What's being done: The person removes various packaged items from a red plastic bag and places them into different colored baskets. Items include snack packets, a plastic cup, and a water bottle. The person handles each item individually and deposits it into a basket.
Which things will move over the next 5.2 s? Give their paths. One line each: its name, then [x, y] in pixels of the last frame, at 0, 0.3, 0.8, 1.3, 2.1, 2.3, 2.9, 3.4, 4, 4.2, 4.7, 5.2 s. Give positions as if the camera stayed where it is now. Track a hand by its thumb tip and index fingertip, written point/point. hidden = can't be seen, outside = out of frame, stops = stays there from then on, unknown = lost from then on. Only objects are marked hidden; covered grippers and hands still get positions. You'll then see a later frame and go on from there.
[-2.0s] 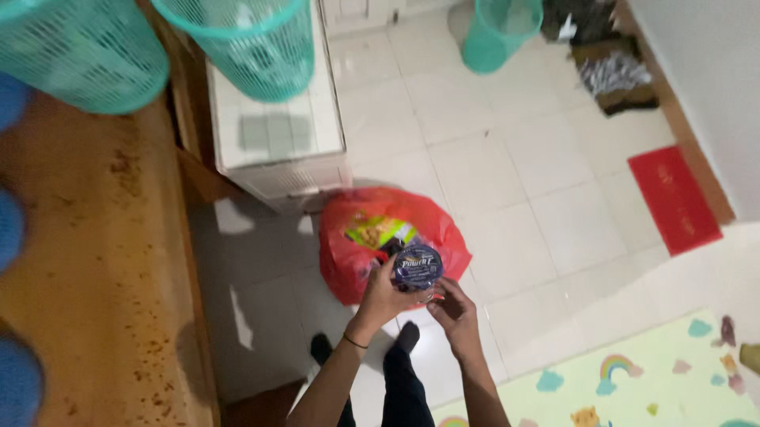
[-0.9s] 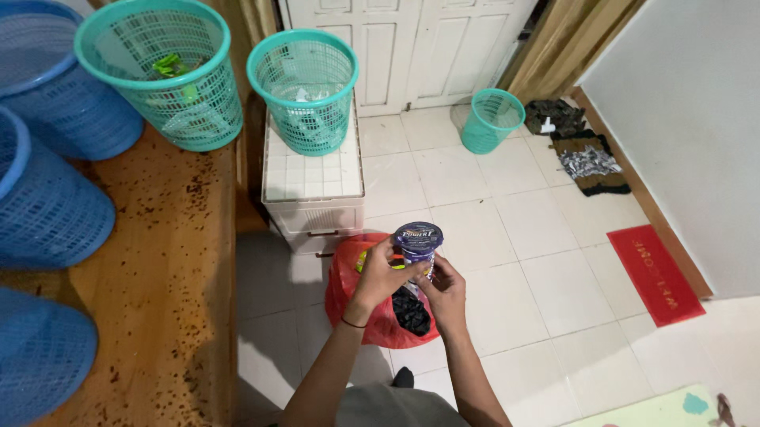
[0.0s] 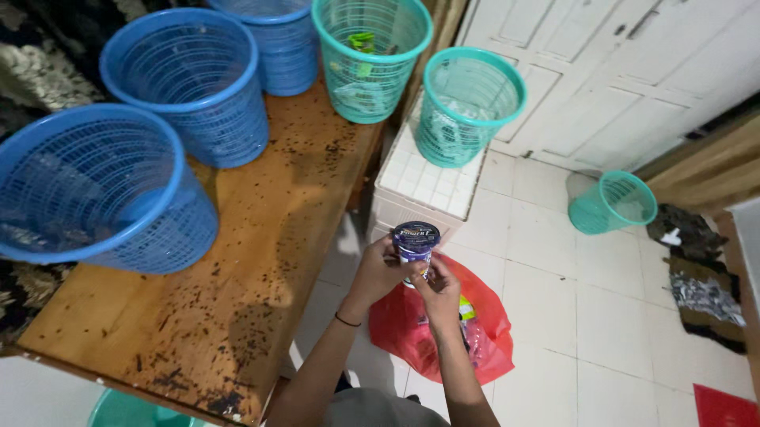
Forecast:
small plastic cup with purple lid: [414, 246] [364, 236] [280, 217] [237, 198] [179, 198] [147, 190] [67, 145] [54, 154] [101, 211] [115, 215] [120, 219] [120, 219]
left hand: [422, 266]/[418, 245] [371, 255]/[363, 236] [286, 228]/[279, 215] [247, 207]/[234, 195] [192, 201]/[169, 192] [171, 195]/[141, 185] [89, 164]/[34, 144] [28, 176]/outside [7, 180]/outside [10, 180]/outside [3, 182]/outside [50, 169]/[15, 155]
right hand: [414, 275]/[420, 255] [367, 264]/[370, 244] [294, 243]/[295, 229] [258, 223]/[256, 205] [217, 216]/[204, 198] [203, 201]/[185, 177] [93, 147]/[68, 122] [62, 154]/[43, 152] [103, 212]/[93, 213] [116, 218]/[110, 223] [86, 186]/[73, 195] [56, 126]/[23, 116]

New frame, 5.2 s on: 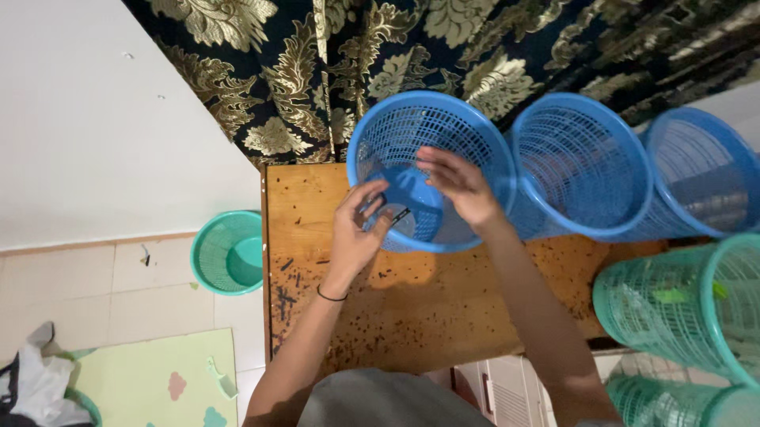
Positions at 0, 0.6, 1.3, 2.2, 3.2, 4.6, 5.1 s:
left hand: [390, 214]/[386, 182] [429, 260]/[409, 208] [488, 349]/[498, 300] outside outside outside outside
right hand: [431, 179]/[424, 149] [462, 250]/[465, 215] [518, 359]/[533, 326] outside outside outside outside

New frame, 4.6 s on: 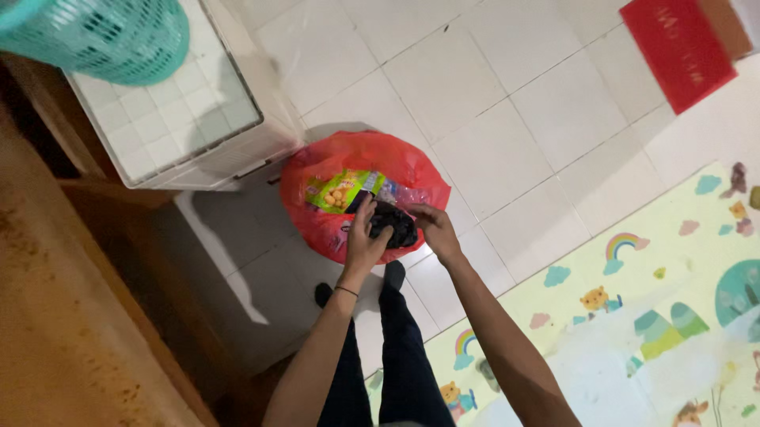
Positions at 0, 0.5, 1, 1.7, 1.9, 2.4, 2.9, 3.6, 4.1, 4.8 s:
clear plastic cup with white and green lid: hidden hidden hidden [418, 211] [423, 229] [435, 216] [438, 247] [437, 281] [439, 278] [360, 286]
left hand: [390, 230]/[369, 196] [407, 232]/[394, 208] [418, 249]/[411, 227] [407, 250]/[394, 227] [411, 258]/[389, 219] [451, 258]/[420, 200] [454, 319]/[430, 233] [454, 370]/[417, 259] [454, 385]/[368, 231] [387, 375]/[321, 277]
right hand: [419, 226]/[408, 211] [420, 209]/[415, 203] [412, 204]/[412, 198] [435, 219]/[436, 213] [444, 238]/[446, 228] [480, 238]/[474, 217] [450, 286]/[477, 230] [442, 307]/[474, 258] [441, 305]/[475, 250] [384, 316]/[401, 257]

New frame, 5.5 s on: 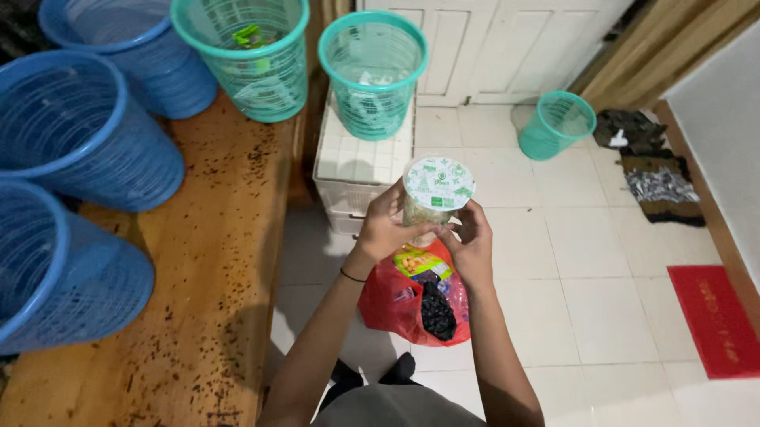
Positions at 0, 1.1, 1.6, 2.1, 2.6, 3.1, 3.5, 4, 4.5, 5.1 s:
clear plastic cup with white and green lid: [435, 195] [321, 210] [246, 218] [184, 217] [123, 184] [71, 167] [22, 181] outside outside outside
left hand: [433, 228]/[417, 174] [338, 234]/[319, 195] [278, 242]/[248, 197] [227, 239]/[199, 202] [189, 211]/[151, 189] [150, 201]/[89, 182] [118, 213]/[47, 197] [64, 240]/outside [50, 240]/outside [1, 203]/outside
right hand: [435, 229]/[454, 199] [348, 232]/[357, 201] [293, 238]/[298, 202] [247, 237]/[246, 200] [201, 210]/[192, 176] [169, 199]/[154, 167] [136, 210]/[119, 176] [80, 233]/[58, 201] [72, 235]/[41, 201] [6, 192]/outside

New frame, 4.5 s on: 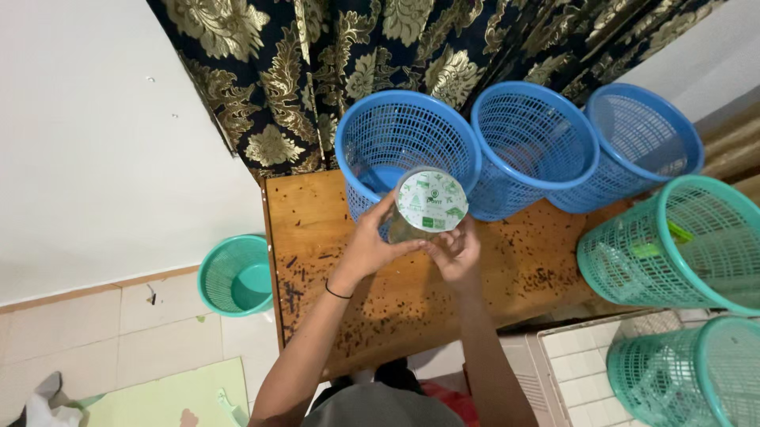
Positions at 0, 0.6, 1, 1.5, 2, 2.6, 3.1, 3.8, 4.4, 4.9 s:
clear plastic cup with white and green lid: [427, 205] [444, 167] [451, 136] [424, 146] [420, 189] stops
left hand: [424, 249]/[405, 183] [445, 203]/[418, 147] [436, 176]/[420, 120] [404, 153]/[391, 116] [402, 154]/[399, 131] [405, 160]/[406, 144] [417, 171]/[414, 139] [452, 213]/[456, 182] [491, 258]/[506, 228] [506, 316]/[527, 292]
right hand: [425, 243]/[449, 210] [455, 202]/[466, 159] [433, 174]/[443, 107] [430, 172]/[409, 130] [423, 208]/[398, 174] [422, 184]/[403, 149] [434, 178]/[444, 131] [464, 231]/[489, 186] [491, 279]/[530, 244] [507, 333]/[556, 311]

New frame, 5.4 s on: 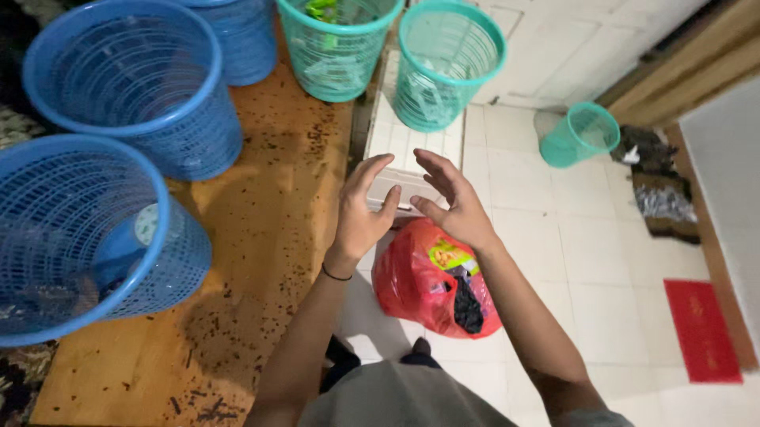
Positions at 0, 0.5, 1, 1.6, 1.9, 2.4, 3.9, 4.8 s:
left hand: [396, 186]/[389, 157] [497, 181]/[502, 151] [578, 195]/[591, 168] [599, 206]/[614, 180] [570, 231]/[580, 207] [542, 259]/[547, 229] [500, 303]/[500, 282] [491, 303]/[489, 288]
right hand: [412, 202]/[419, 152] [510, 198]/[524, 156] [582, 218]/[607, 184] [602, 222]/[627, 192] [573, 246]/[591, 222] [544, 267]/[554, 251] [499, 304]/[502, 298] [478, 304]/[491, 309]

